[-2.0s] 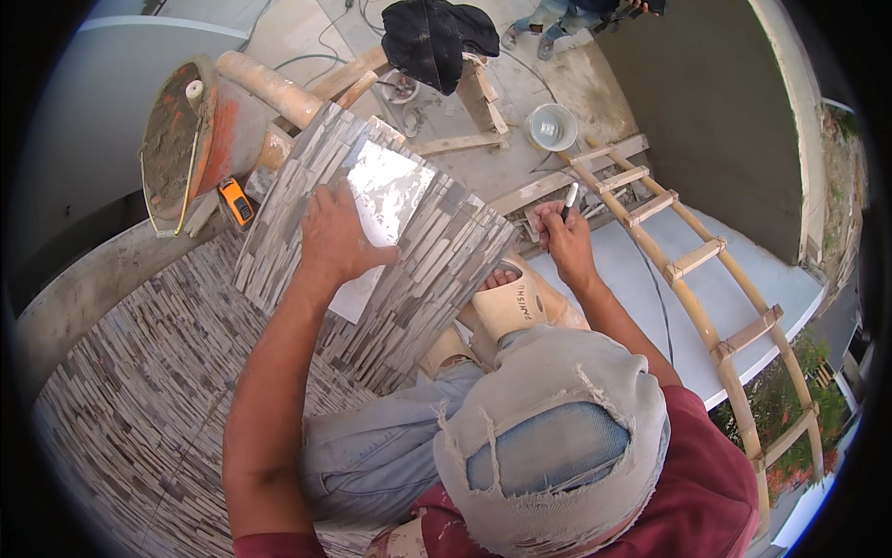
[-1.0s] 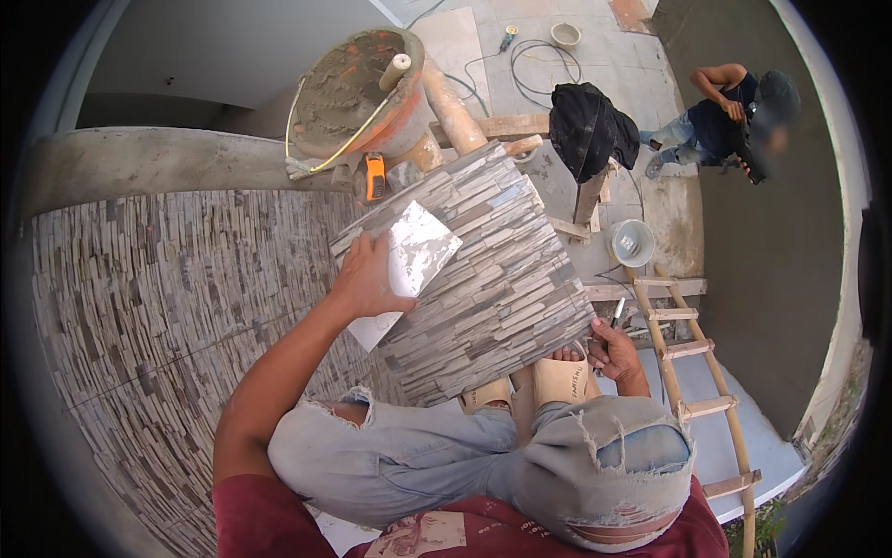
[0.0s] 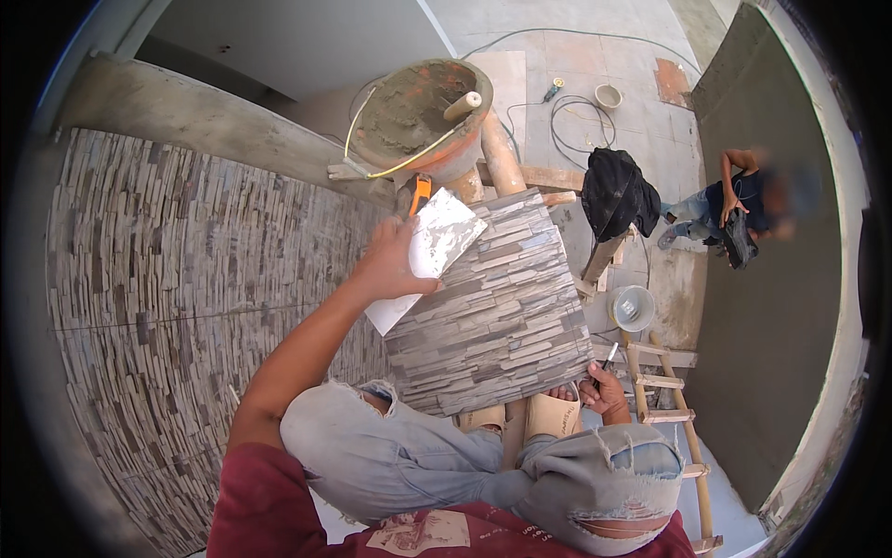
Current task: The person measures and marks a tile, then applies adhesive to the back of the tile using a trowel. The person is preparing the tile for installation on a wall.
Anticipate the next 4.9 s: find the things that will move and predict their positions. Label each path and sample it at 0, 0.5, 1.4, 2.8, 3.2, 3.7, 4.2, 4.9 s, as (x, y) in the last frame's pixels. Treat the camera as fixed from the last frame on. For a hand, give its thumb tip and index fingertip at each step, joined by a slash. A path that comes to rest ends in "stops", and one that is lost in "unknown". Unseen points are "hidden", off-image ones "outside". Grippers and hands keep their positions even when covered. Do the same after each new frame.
grey stone-pattern tile: (485, 307) (481, 305) (485, 302) (488, 275) (497, 263) (543, 272) (377, 332) (683, 165)
white tile offcut with brown back: (432, 248) (404, 180) (423, 143) (405, 145) stops
black marker with white cap: (608, 360) (631, 370) (616, 369) (606, 249) (624, 277) (695, 284) (599, 382) (728, 98)
left hand: (433, 287)/(411, 219) (428, 193)/(381, 150) (417, 138)/(392, 135) (356, 313)/(370, 312) (334, 308)/(335, 301) (359, 313)/(346, 292) (400, 328)/(390, 299) (373, 504)/(357, 421)
right hand: (592, 365)/(591, 369) (624, 361)/(604, 361) (604, 368)/(586, 369) (582, 260)/(583, 279) (596, 285)/(591, 295) (662, 305)/(659, 255) (603, 380)/(607, 359) (712, 127)/(741, 147)

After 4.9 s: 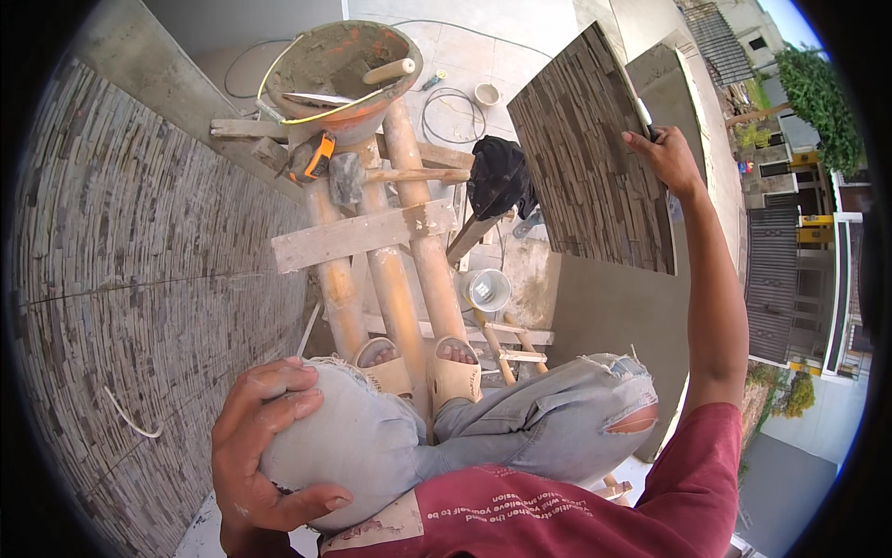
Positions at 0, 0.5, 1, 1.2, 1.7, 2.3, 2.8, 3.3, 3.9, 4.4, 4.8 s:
grey stone-pattern tile: (596, 160) (565, 140) (560, 144) (560, 141) (560, 138) (611, 128) (624, 59) stops
black marker with white cap: (645, 119) (594, 99) (595, 106) (592, 107) (588, 110) (657, 89) (363, 231) (337, 300) (391, 153) (356, 206) (385, 118)
left hand: (364, 502)/(309, 404) (345, 506)/(295, 405) (337, 503)/(282, 399) (331, 494)/(283, 395) (318, 484)/(279, 386) (319, 473)/(291, 382) (329, 361)/(311, 316) (324, 332)/(312, 318) (278, 299)/(298, 301) (288, 290)/(309, 292) (338, 280)/(309, 252)
right hand: (625, 136)/(645, 156) (583, 119)/(600, 124) (586, 125)/(601, 125) (586, 124)/(605, 122) (586, 127)/(602, 122) (655, 91)/(667, 87) (397, 231)/(396, 217) (378, 306)/(377, 283) (420, 112)/(409, 89) (364, 178)/(371, 171) (427, 93)/(410, 92)

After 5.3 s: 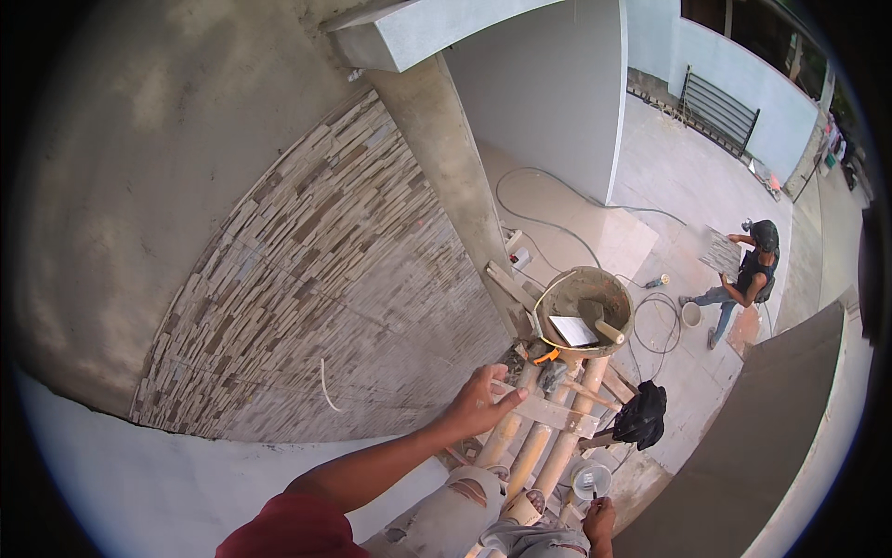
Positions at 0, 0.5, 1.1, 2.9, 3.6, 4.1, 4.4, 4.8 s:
black marker with white cap: (595, 497) (632, 476) outside stops
left hand: (521, 391)/(502, 369) (389, 27)/(400, 65) (404, 49)/(403, 96) (439, 39)/(418, 87) outside (394, 556)/outside (390, 536)/(394, 534) outside
right hand: (594, 503)/(595, 504) (631, 491)/(632, 486) outside (535, 4)/outside outside outside outside outside

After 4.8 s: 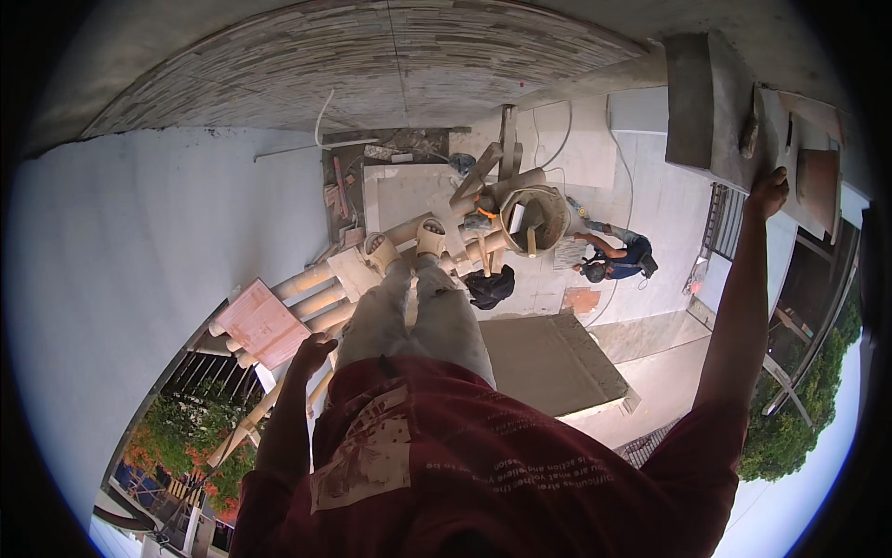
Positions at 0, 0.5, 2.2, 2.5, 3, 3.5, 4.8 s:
white tile offcut with brown back: (517, 218) (517, 218) (522, 215) (577, 264) (806, 316) (853, 206) hidden
left hand: (336, 341)/(325, 338) (470, 167)/(459, 131) (755, 97)/(743, 70) (733, 116)/(713, 94) (709, 150)/(701, 136) (712, 158)/(702, 139) (734, 159)/(717, 145)
right hand: (777, 163)/(775, 169) (768, 160)/(769, 164) (518, 226)/(513, 228) (585, 285)/(570, 284) (778, 347)/(774, 334) (850, 233)/(846, 237) (811, 187)/(815, 180)

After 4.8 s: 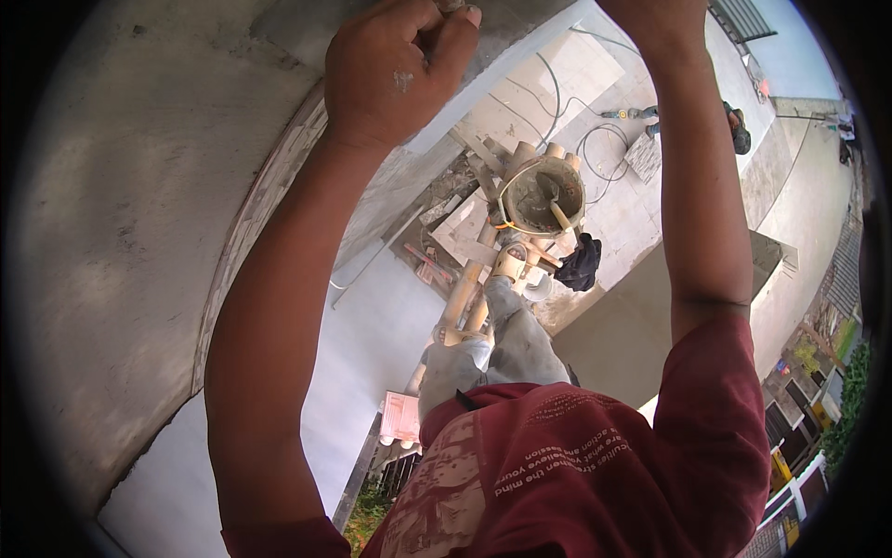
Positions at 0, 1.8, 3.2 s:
orange tape measure: (502, 223) (502, 223) (441, 350)
rubber mallet with wooden handle: (530, 247) (530, 247) (582, 247)
left hand: (477, 24)/(431, 59) (459, 388)/(441, 386) (440, 347)/(434, 348)
right hand: outside (525, 201)/(539, 146) (572, 307)/(579, 313)

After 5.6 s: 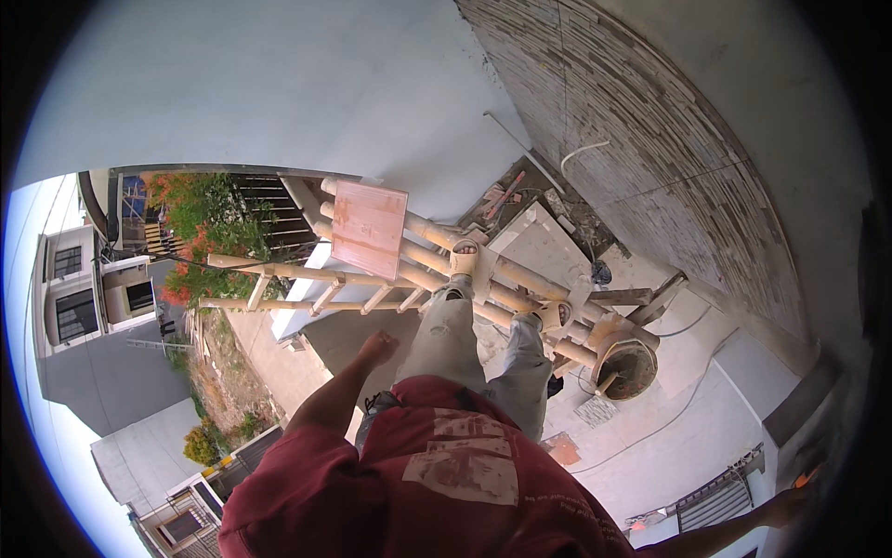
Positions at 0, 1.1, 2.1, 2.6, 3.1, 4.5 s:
orange tape measure: (806, 478) (790, 454) hidden hidden hidden hidden
square tile with pink terracotta back: (368, 229) (368, 229) (376, 235) (378, 231) (381, 234) (456, 298)
left hand: (396, 347)/(389, 347) (309, 427)/(309, 432) (393, 280)/(396, 289) (395, 284)/(403, 294) (396, 292)/(407, 301) (362, 282)/(380, 254)
right hand: (795, 490)/(800, 491) (493, 546)/(491, 546) (456, 222)/(458, 219) (413, 202)/(416, 197) (413, 204)/(419, 202) (448, 353)/(442, 350)

